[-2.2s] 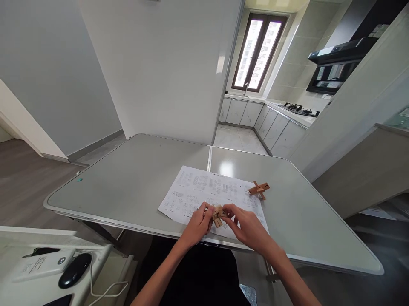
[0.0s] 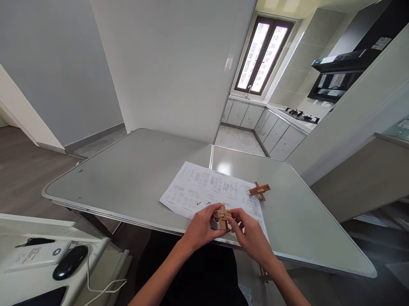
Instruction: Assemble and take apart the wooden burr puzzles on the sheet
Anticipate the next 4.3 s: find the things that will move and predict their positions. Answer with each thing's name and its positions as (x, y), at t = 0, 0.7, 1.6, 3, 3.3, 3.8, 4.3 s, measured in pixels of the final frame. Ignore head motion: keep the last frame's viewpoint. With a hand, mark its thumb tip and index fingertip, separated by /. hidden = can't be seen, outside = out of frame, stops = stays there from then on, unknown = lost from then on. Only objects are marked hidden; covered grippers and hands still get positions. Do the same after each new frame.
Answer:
light wooden block burr puzzle: (222, 217) (221, 217) (263, 204) (263, 200) stops
left hand: (227, 229)/(226, 208) (231, 235)/(226, 207) (229, 222)/(228, 210) (174, 191)/(173, 193) stops
right hand: (229, 218)/(226, 218) (230, 215)/(225, 220) (269, 202)/(267, 215) (260, 214)/(259, 224) stops

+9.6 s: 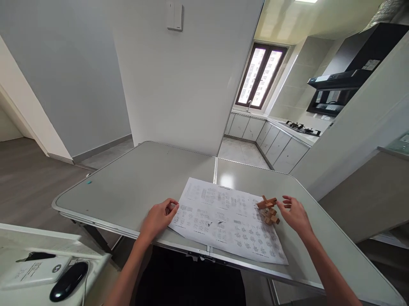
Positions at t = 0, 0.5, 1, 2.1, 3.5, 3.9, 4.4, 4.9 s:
flat brown slotted puzzle piece: (267, 203) (260, 200) (228, 218) (217, 227) (223, 234) (222, 235) stops
flat brown notched puzzle piece: hidden hidden hidden (220, 224) (224, 232) (222, 234) stops
left hand: (179, 204)/(178, 207) (179, 205)/(179, 208) (214, 232)/(209, 205) (226, 246)/(219, 211) (227, 257)/(225, 218) (227, 258)/(224, 219) (227, 258)/(224, 220) (226, 261)/(224, 221)
right hand: (278, 201)/(281, 199) (263, 195)/(262, 197) (233, 214)/(229, 214) (228, 222)/(226, 224) (234, 236)/(233, 239) (233, 237)/(232, 240) (233, 238)/(232, 240) (234, 240)/(233, 243)

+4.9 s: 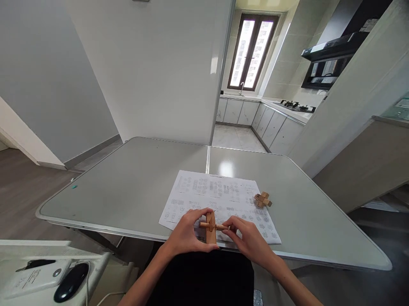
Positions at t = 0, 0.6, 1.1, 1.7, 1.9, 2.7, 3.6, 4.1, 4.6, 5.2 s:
flat brown slotted puzzle piece: (211, 229) (212, 228) (212, 222) (184, 184) (183, 181) stops
flat brown notched puzzle piece: hidden hidden hidden (218, 216) (219, 215) (219, 215) (222, 212) (229, 225) (210, 200) (178, 191)
flat brown notched puzzle piece: (214, 226) (215, 225) (220, 226) (223, 218) (223, 218) (223, 218) (226, 218) (237, 223) (230, 217) (227, 215)
left hand: (217, 251)/(214, 211) (218, 249)/(215, 210) (220, 242)/(214, 202) (193, 190)/(183, 175) (191, 186)/(181, 173) (212, 202)/(212, 194) (224, 224)/(223, 216) (227, 220)/(240, 225) (211, 196)/(217, 201) (183, 188)/(176, 193)
right hand: (224, 229)/(224, 231) (226, 228)/(225, 231) (226, 228)/(225, 231) (228, 222)/(228, 225) (229, 222)/(229, 225) (229, 222)/(229, 224) (231, 223)/(231, 225) (237, 227)/(237, 230) (238, 222)/(237, 226) (236, 221)/(235, 224)

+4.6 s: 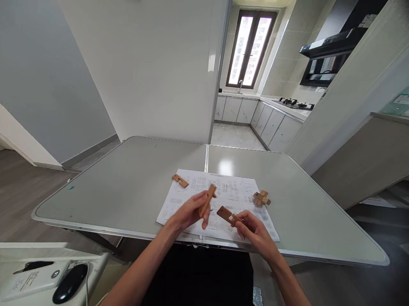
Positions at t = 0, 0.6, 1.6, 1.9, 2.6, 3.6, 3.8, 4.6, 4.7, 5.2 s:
flat brown notched puzzle piece: (208, 200) (176, 190) (177, 186) stops
flat brown notched puzzle piece: (228, 216) (225, 214) (224, 214) (224, 214) (180, 191) (173, 192) stops
left hand: (209, 195)/(216, 200) (181, 188)/(174, 193) (177, 180)/(169, 181) (194, 186)/(190, 186) (177, 184)/(175, 194) (169, 183)/(161, 196) (161, 188)/(156, 202) (160, 195)/(155, 207) stops
right hand: (237, 221)/(236, 225) (234, 220)/(233, 223) (233, 220)/(232, 224) (233, 220)/(232, 223) (234, 218)/(231, 214) (234, 219)/(231, 216) (234, 219)/(231, 218) stops

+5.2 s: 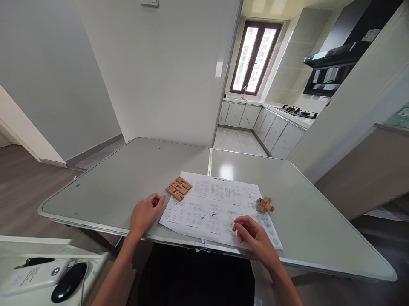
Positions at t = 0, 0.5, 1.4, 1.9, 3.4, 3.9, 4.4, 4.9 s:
light wooden block burr puzzle: (265, 205) (265, 205) (265, 205) (265, 205) (258, 207) (243, 211) (243, 216) (248, 209)
left hand: (165, 196)/(159, 207) (165, 196)/(159, 207) (165, 196)/(160, 207) (165, 196)/(159, 207) (165, 197)/(159, 208) (182, 202)/(175, 212) (250, 234)/(248, 205) (258, 228)/(257, 200)
right hand: (237, 223)/(234, 225) (238, 224)/(234, 225) (237, 223)/(234, 224) (256, 214)/(261, 207) (255, 213)/(260, 202) (250, 216)/(247, 215) (253, 217)/(249, 223) (256, 213)/(246, 209)

